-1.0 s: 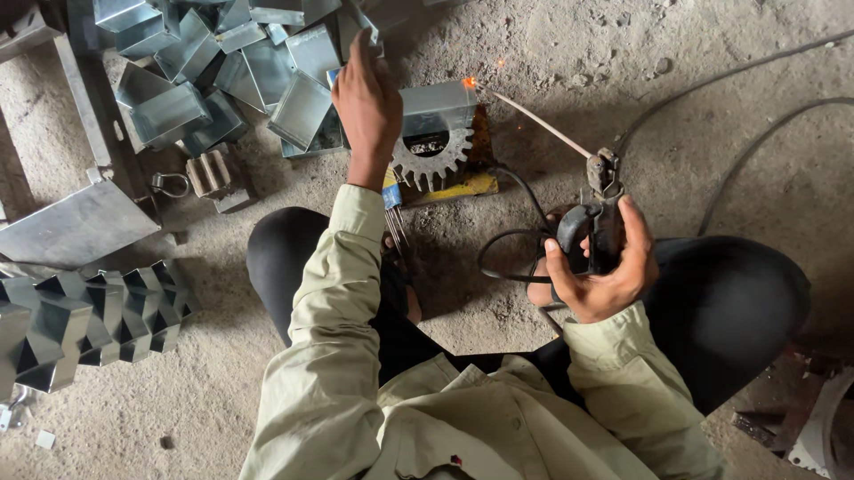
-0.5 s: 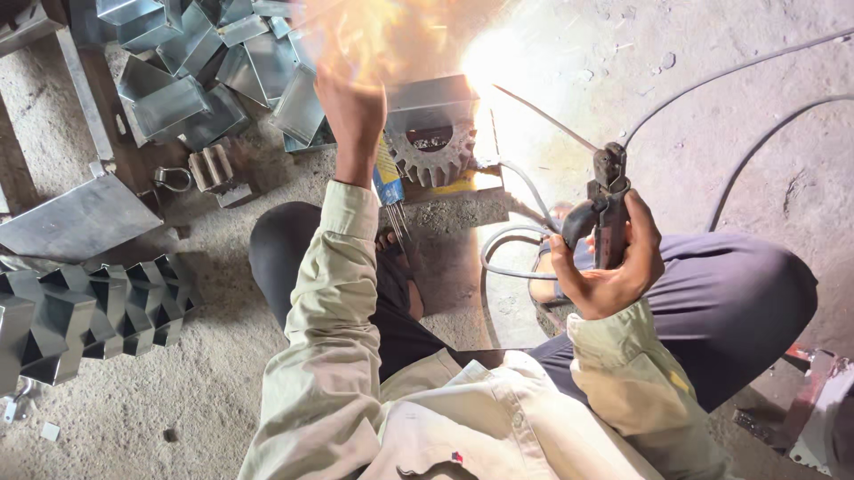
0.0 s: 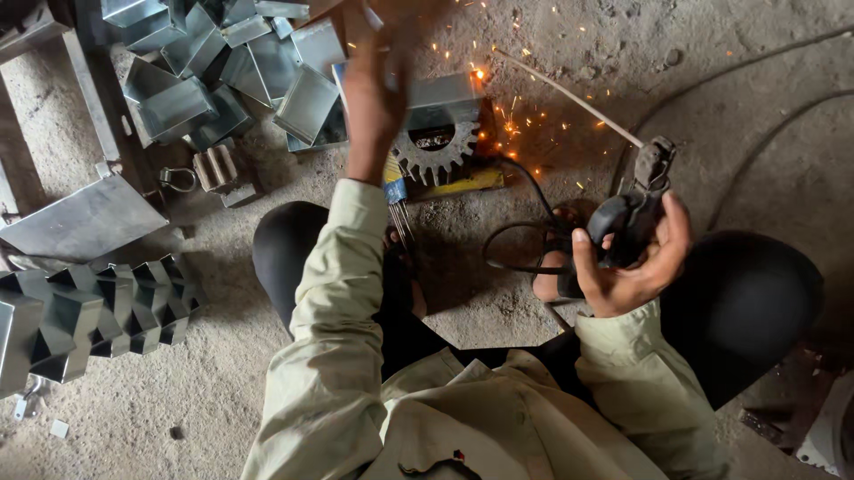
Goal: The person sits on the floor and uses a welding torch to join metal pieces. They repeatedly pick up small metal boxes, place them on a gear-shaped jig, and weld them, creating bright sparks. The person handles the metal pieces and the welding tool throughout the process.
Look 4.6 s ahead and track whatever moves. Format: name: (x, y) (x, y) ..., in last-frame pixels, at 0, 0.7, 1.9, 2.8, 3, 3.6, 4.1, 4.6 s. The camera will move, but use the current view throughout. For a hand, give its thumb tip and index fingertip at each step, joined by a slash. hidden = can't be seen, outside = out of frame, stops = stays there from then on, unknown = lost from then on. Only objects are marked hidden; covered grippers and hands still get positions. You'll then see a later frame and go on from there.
welding electrode holder with rod: (636, 209) (617, 215) (590, 211) (595, 208) (594, 209) (618, 207) (633, 190) (595, 176)
small sheet metal box: (438, 101) (403, 102) (406, 92) (416, 91) (420, 94) (399, 103) (392, 106) (374, 129)
small sheet metal piece: (366, 19) (356, 37) (356, 37) (356, 37) (356, 37) (356, 37) (356, 37) hidden
left hand: (406, 53)/(391, 19) (403, 93)/(399, 92) (377, 99)/(408, 107) (391, 105)/(402, 102) (373, 105)/(406, 111) (413, 97)/(422, 107) (402, 95)/(405, 103) (379, 114)/(386, 119)
right hand: (578, 236)/(666, 200) (564, 244)/(647, 198) (547, 245)/(616, 193) (548, 238)/(620, 191) (551, 241)/(621, 195) (568, 231)/(654, 192) (599, 215)/(673, 188) (606, 168)/(610, 163)

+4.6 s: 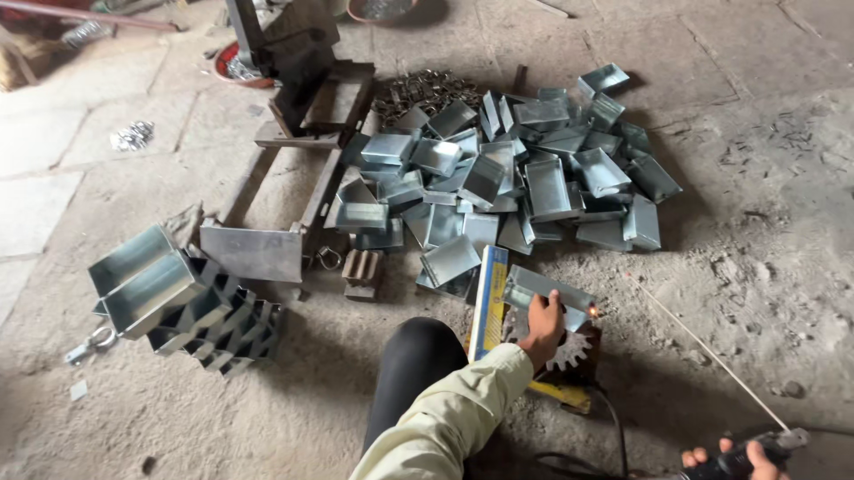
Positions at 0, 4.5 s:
left hand: (558, 290)/(559, 296) (299, 369)/(253, 335)

